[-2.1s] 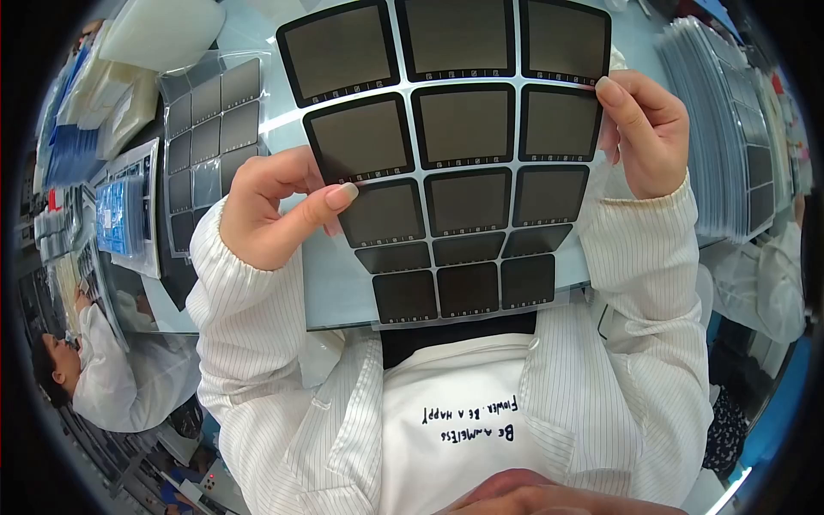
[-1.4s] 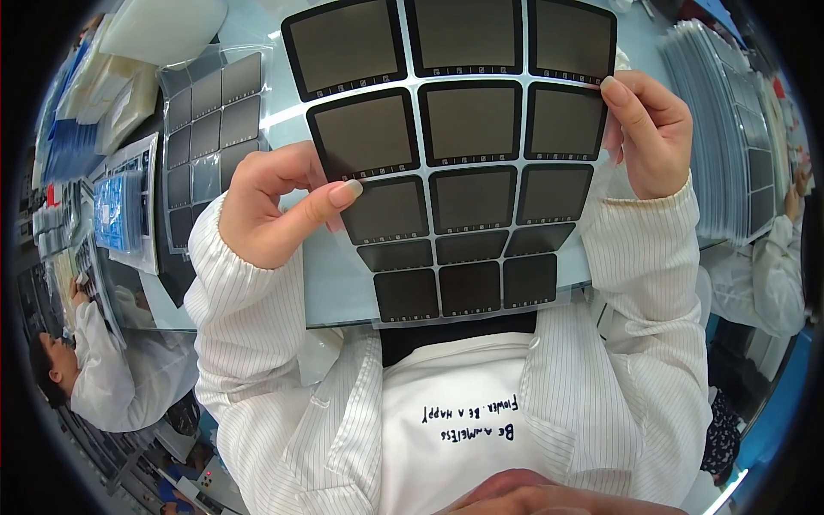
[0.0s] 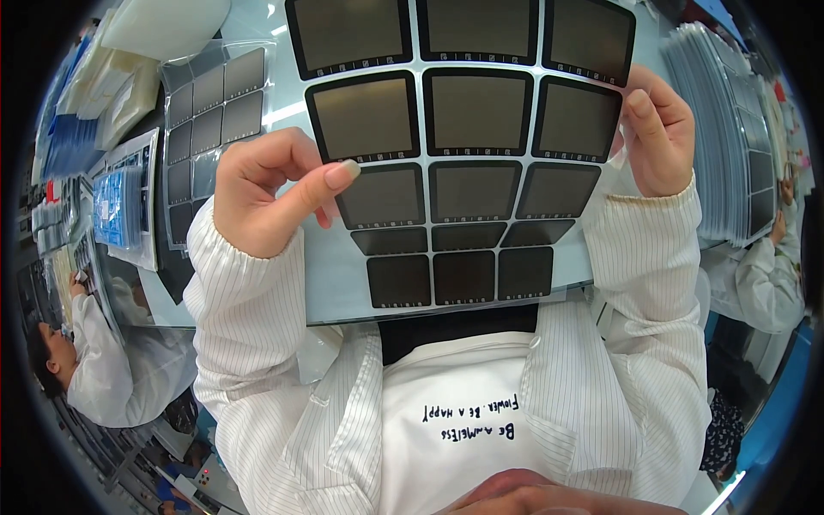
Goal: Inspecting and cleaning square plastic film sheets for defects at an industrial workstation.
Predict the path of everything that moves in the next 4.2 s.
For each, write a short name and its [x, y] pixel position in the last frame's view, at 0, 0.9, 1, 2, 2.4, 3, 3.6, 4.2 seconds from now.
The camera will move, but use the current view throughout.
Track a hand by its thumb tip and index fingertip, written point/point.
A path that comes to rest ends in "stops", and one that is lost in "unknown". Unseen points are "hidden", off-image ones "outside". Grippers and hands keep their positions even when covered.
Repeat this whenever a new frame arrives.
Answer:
clear film sheet with a grid of dark panels: [474, 191] [479, 111] stops
single dark square film panel: [467, 236] [469, 187] stops
left hand: [347, 179]/[321, 198] [348, 190]/[322, 217] [347, 189]/[319, 218] [347, 189]/[314, 218] [349, 190]/[319, 219] [352, 191]/[326, 218] stops
right hand: [628, 97]/[603, 78] [612, 86]/[615, 40] [610, 86]/[614, 40] [610, 92]/[619, 36] [604, 86]/[629, 18] [610, 84]/[630, 18] [609, 85]/[628, 20] [614, 94]/[633, 30]

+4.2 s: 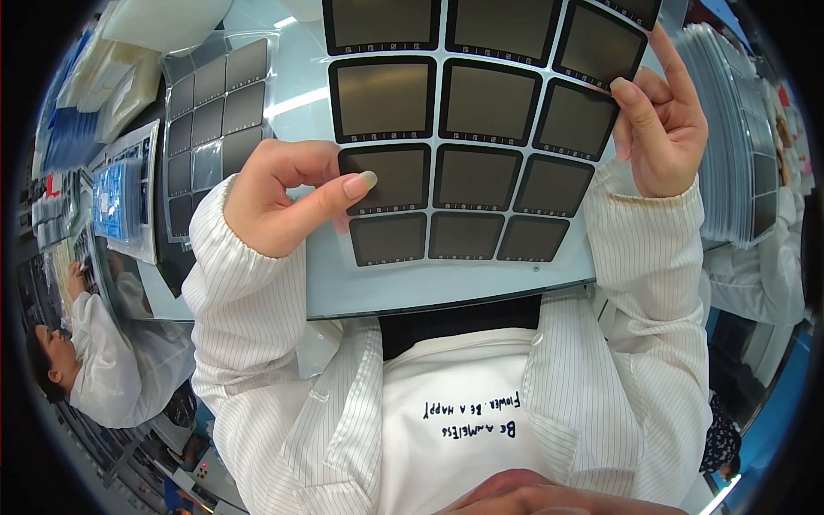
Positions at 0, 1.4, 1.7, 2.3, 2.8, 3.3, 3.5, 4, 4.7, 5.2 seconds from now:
clear film sheet with a grid of dark panels: [489, 102] [492, 97] [495, 93] [515, 69] [513, 70] [511, 72] [510, 72] [502, 78] [504, 86] [506, 85]
single dark square film panel: [476, 178] [480, 173] [481, 170] [493, 146] [492, 146] [489, 147] [489, 147] [485, 151] [487, 160] [489, 158]
right hand: [626, 93]/[646, 31] [625, 80]/[647, 19] [632, 83]/[654, 27] [653, 81]/[669, 37] [652, 81]/[668, 36] [649, 82]/[664, 35] [648, 82]/[663, 35] [638, 76]/[658, 27] [634, 78]/[654, 29] [637, 72]/[662, 17]

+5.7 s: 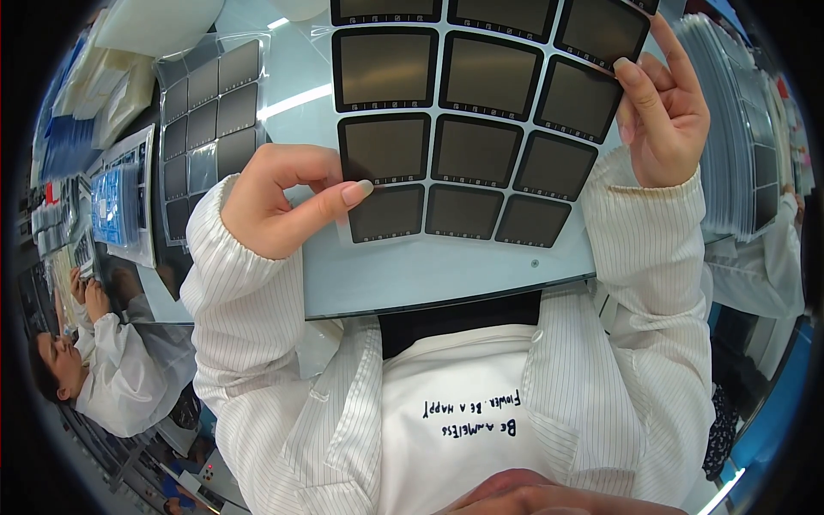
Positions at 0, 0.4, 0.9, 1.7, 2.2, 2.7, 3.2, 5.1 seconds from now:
clear film sheet with a grid of dark panels: [491, 76] [491, 75] [492, 75] [528, 32] [550, 28] [552, 31] [551, 32] [536, 36]
single dark square film panel: [476, 152] [478, 151] [478, 152] [498, 105] [518, 88] [520, 88] [518, 91] [508, 100]
left hand: [353, 194]/[338, 207] [353, 194]/[338, 205] [355, 192]/[335, 207] [320, 150]/[335, 157] [307, 141]/[317, 153] [309, 145]/[315, 160] [314, 151]/[318, 166] [326, 157]/[329, 167]
right hand: [628, 67]/[647, 17] [628, 65]/[645, 17] [632, 67]/[647, 13] [659, 57]/[676, 17] [684, 50]/[697, 19] [687, 51]/[697, 21] [685, 52]/[697, 20] [673, 49]/[686, 16]

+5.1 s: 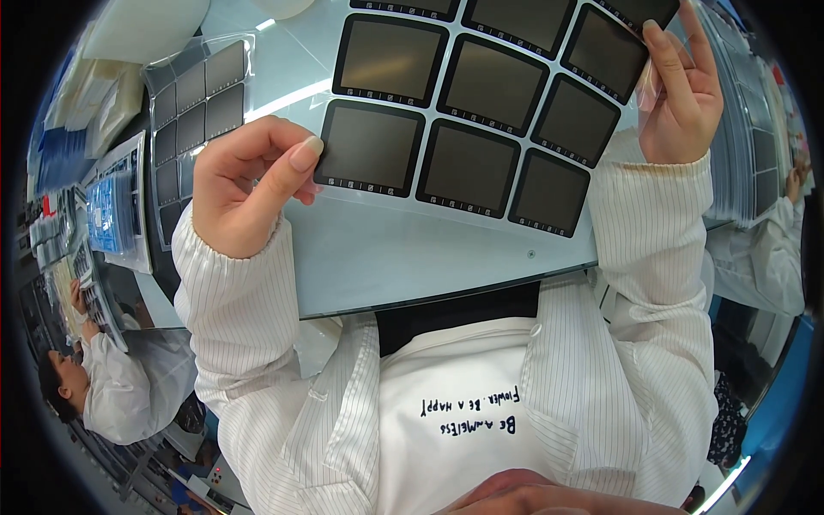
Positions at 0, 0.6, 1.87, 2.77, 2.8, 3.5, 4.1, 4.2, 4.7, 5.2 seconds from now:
clear film sheet with a grid of dark panels: [519, 18] [515, 20] [501, 28] [492, 13] [494, 13] outside [447, 82] [448, 96] [453, 114] [449, 118]
single dark square film panel: [493, 85] [491, 88] [480, 102] [469, 83] [471, 84] [430, 49] [452, 178] [456, 180] [459, 192] [453, 194]
left hand: [309, 153]/[314, 163] [313, 153]/[318, 160] [313, 153]/[321, 161] [257, 137]/[265, 145] [256, 137]/[265, 146] [211, 146]/[226, 148] [280, 132]/[288, 72] [301, 139]/[304, 80] [317, 142]/[323, 92] [321, 146]/[312, 77]
right hand: [664, 28]/outside [654, 28]/outside [650, 31]/outside [679, 12]/outside [683, 13]/outside unknown

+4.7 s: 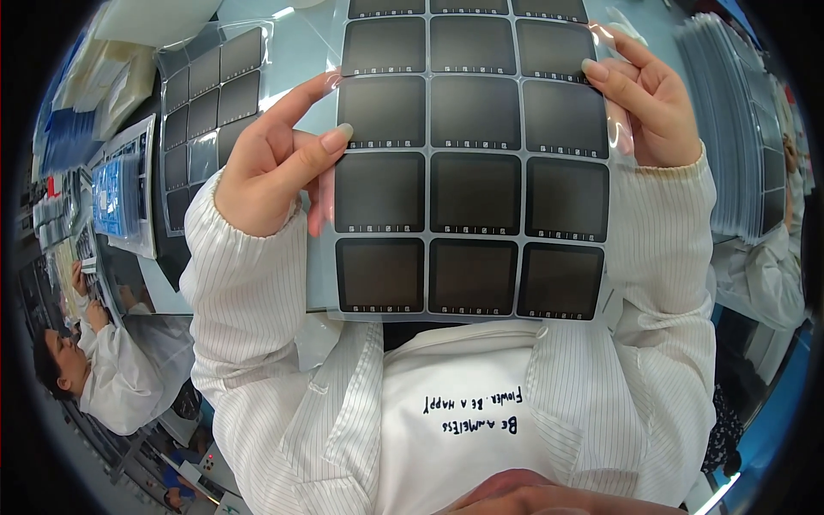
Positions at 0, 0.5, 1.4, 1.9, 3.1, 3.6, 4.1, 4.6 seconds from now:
single dark square film panel: [475, 193] [470, 195] [462, 179] [461, 177] [458, 194] stops
left hand: [335, 135]/[342, 85] [339, 139]/[332, 68] [338, 130]/[326, 53] [336, 130]/[325, 54] [334, 136]/[337, 80] stops
right hand: [602, 72]/[585, 32] [594, 68]/[581, 31] [596, 66]/[590, 23] [597, 65]/[593, 14] [592, 64]/[575, 30] [591, 70]/[577, 38] [584, 68]/[574, 31] [584, 62]/[565, 36]

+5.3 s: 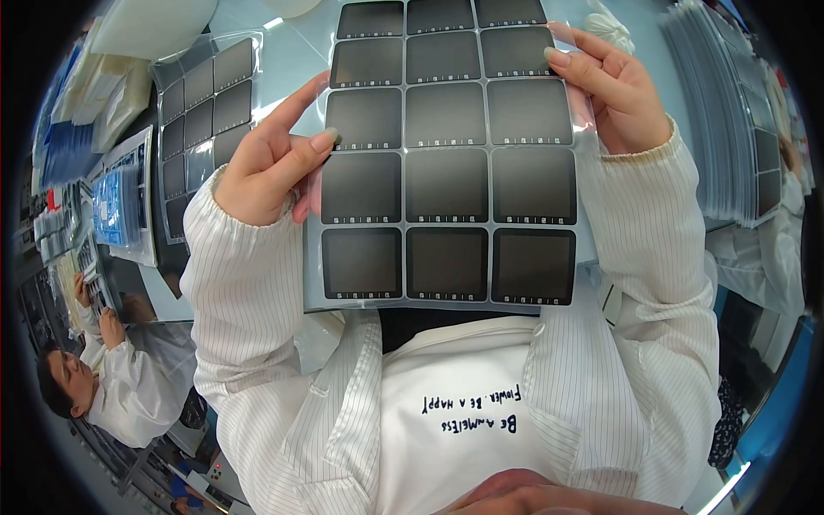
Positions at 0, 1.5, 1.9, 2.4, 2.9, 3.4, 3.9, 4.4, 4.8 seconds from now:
clear film sheet with a grid of dark panels: [445, 115] [427, 77] [403, 80] [405, 77] [442, 85] [446, 91] stops
single dark square film panel: [447, 187] [435, 143] [400, 150] [402, 145] [392, 142] [354, 354] hidden hidden hidden
left hand: [324, 137]/[329, 86] [400, 158]/[358, 172] [403, 152]/[363, 174] [402, 142]/[368, 166] [369, 124]/[356, 158] [332, 346]/[314, 359] [310, 280]/[308, 272] [273, 355]/[287, 300] [193, 124]/[161, 129]
right hand: [566, 56]/[546, 32] [511, 159]/[500, 118] [448, 173]/[430, 132] [455, 160]/[440, 125] [535, 147]/[536, 91] [542, 160]/[541, 92] [548, 154]/[549, 92] [570, 119]/[566, 82] [609, 88]/[601, 72]

